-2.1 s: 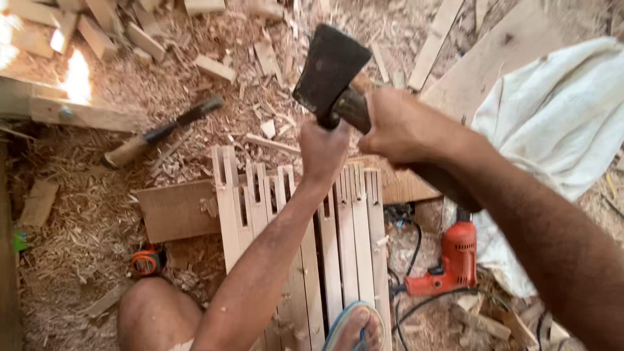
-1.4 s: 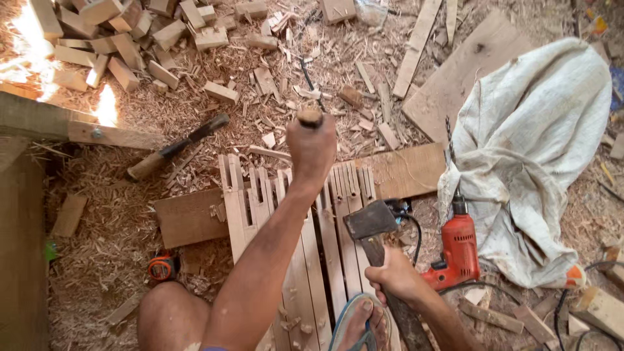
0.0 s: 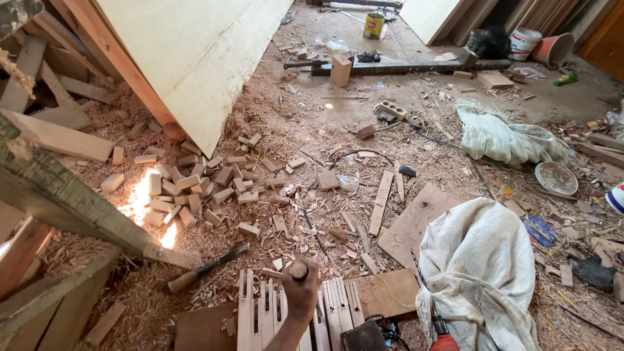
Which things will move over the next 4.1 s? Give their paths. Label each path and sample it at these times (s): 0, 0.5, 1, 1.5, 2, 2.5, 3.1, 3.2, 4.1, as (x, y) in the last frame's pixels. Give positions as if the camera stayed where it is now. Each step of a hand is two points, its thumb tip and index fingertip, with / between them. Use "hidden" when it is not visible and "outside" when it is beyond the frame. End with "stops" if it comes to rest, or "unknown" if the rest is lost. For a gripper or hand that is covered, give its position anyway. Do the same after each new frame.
narrow chisel with black handle: (301, 279) (314, 264) (294, 212) (297, 273) (320, 273) (303, 190) (330, 342) (333, 350) outside
left hand: (314, 260)/(314, 271) (324, 250)/(326, 258) (305, 198)/(301, 198) (310, 256)/(307, 267) (331, 257)/(331, 266) (317, 179)/(315, 191) outside/(344, 345) outside outside

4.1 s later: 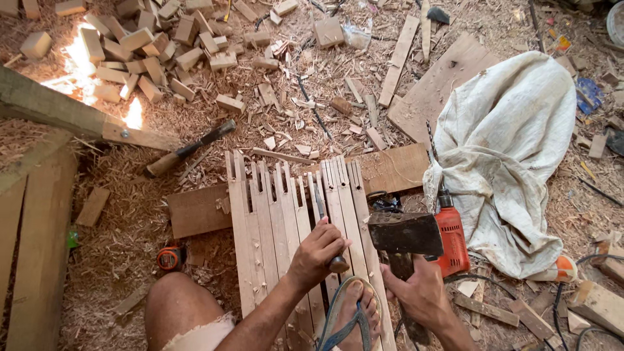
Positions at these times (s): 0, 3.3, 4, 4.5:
hatchet with dark head and wooden handle: (402, 265) (378, 275) (409, 259) (430, 205)
narrow chisel with black handle: (329, 234) (260, 168) (302, 159) (314, 152)
left hand: (355, 258)/(346, 242) (274, 147)/(276, 160) (320, 137)/(316, 158) (330, 130)/(331, 143)
right hand: (381, 269)/(392, 265) (364, 284)/(364, 274) (389, 271)/(396, 268) (403, 216)/(416, 210)

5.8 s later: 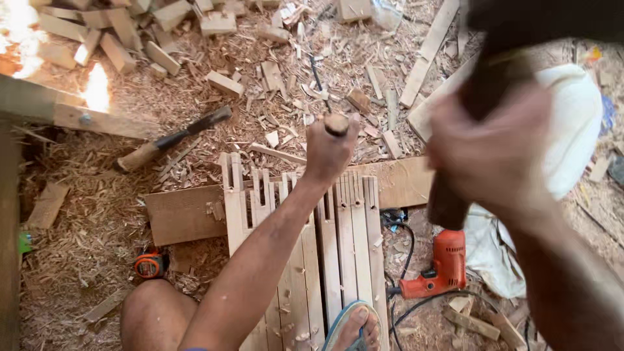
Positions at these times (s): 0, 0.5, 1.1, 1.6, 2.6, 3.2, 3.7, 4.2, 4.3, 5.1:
hatchet with dark head and wooden handle: (497, 78) (410, 79) (365, 118) (360, 116) (357, 104) (399, 178) (390, 267) (417, 276) (445, 274) (606, 287)
narrow chisel with black handle: (333, 139) (332, 136) (332, 144) (330, 141) (319, 154) (318, 159) (288, 200) (319, 210) (339, 199) (340, 194)
left hand: (354, 118)/(352, 135) (350, 118)/(349, 129) (351, 126)/(349, 141) (347, 122)/(345, 135) (334, 118)/(334, 127) (329, 120)/(328, 122) (305, 167)/(303, 189) (339, 186)/(339, 202) (361, 178)/(355, 196) (370, 186)/(352, 197)
right hand: (436, 97)/(441, 127) (382, 112)/(385, 96) (377, 150)/(378, 133) (371, 149)/(374, 132) (371, 137)/(370, 116) (386, 200)/(385, 192) (379, 286)/(381, 280) (397, 293)/(403, 288) (421, 291)/(427, 282) (452, 246)/(452, 264)

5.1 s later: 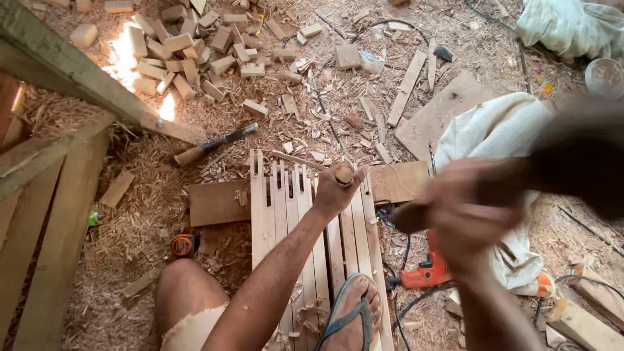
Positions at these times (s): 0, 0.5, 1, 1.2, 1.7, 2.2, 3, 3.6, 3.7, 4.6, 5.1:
hatchet with dark head and wooden handle: (507, 180) (527, 190) (377, 205) (398, 208) (447, 216) (364, 208) (447, 243) (391, 239) (398, 251) (363, 276) (365, 271)
narrow chisel with black handle: (340, 180) (340, 180) (333, 149) (328, 209) (337, 237) (329, 196) (339, 218) (332, 164) (334, 216) (333, 223) (333, 228)
left hand: (363, 172)/(350, 184) (367, 183)/(349, 190) (349, 131)/(344, 137) (354, 198)/(346, 208) (358, 225)/(347, 237) (354, 182)/(354, 182) (363, 212)/(347, 221) (350, 152)/(346, 163) (353, 196)/(342, 206) (354, 215)/(341, 222) (353, 236)/(339, 243)
right hand: (410, 174)/(412, 189) (505, 153)/(478, 165) (373, 224)/(376, 213) (380, 219)/(383, 205) (416, 221)/(434, 215) (365, 223)/(376, 200) (419, 243)/(425, 242) (380, 252)/(387, 233) (384, 262)/(387, 254) (354, 292)/(360, 302) (354, 289)/(360, 299)

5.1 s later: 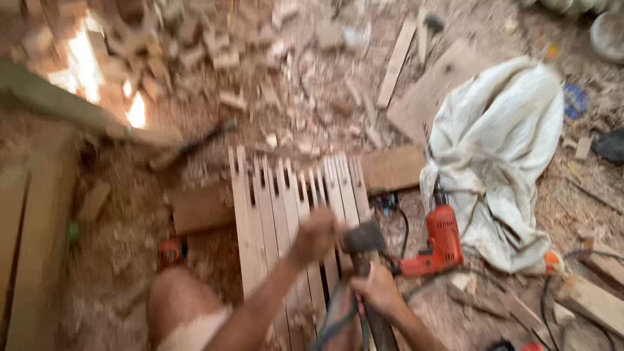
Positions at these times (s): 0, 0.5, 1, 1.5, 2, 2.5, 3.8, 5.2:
hatchet with dark head and wooden handle: (363, 263) (362, 264) (371, 272) (382, 284) (386, 297) (372, 273) (339, 207) (352, 211)
narrow chisel with black handle: (324, 222) (324, 221) (251, 139) (272, 127) (272, 135) stops
wide chisel with tan wooden handle: (193, 145) (193, 145) (193, 145) (193, 145) (192, 150) (169, 108) (323, 192) hidden
left hand: (346, 229)/(331, 238) (347, 225)/(336, 223) (264, 118)/(259, 136) (252, 104)/(251, 105) (177, 179)/(168, 164) (152, 96)/(136, 89) (334, 192)/(331, 191) (331, 192)/(331, 180)
right hand: (353, 283)/(359, 293) (355, 282)/(361, 290) (357, 287)/(361, 290) (370, 301)/(375, 305) (373, 311)/(373, 313) (359, 288)/(365, 294) (351, 208)/(353, 202) (352, 228)/(358, 208)

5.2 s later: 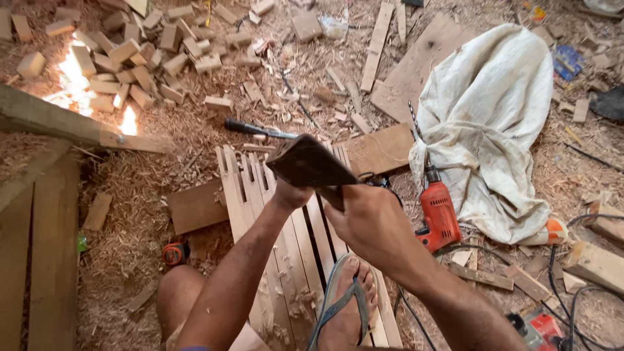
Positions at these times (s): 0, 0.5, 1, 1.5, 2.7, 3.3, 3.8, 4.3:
hatchet with dark head and wooden handle: (330, 190) (352, 182) (324, 182) (346, 176) (349, 169) (347, 171) (338, 170) (334, 196)
wide chisel with tan wooden handle: hidden (289, 143) hidden hidden (299, 155) (294, 142) (281, 123) hidden
left hand: (319, 178)/(318, 166) (308, 127)/(305, 135) (326, 166)/(317, 167) (323, 156)/(322, 143) (321, 150)/(319, 144) (319, 134)/(312, 132) (302, 101)/(302, 109) (325, 152)/(317, 152)
right hand: (331, 206)/(336, 187) (348, 197)/(358, 174) (328, 187)/(333, 180) (336, 184)/(345, 168) (340, 179)/(351, 163) (340, 185)/(350, 161) (334, 187)/(342, 164) (328, 213)/(339, 201)

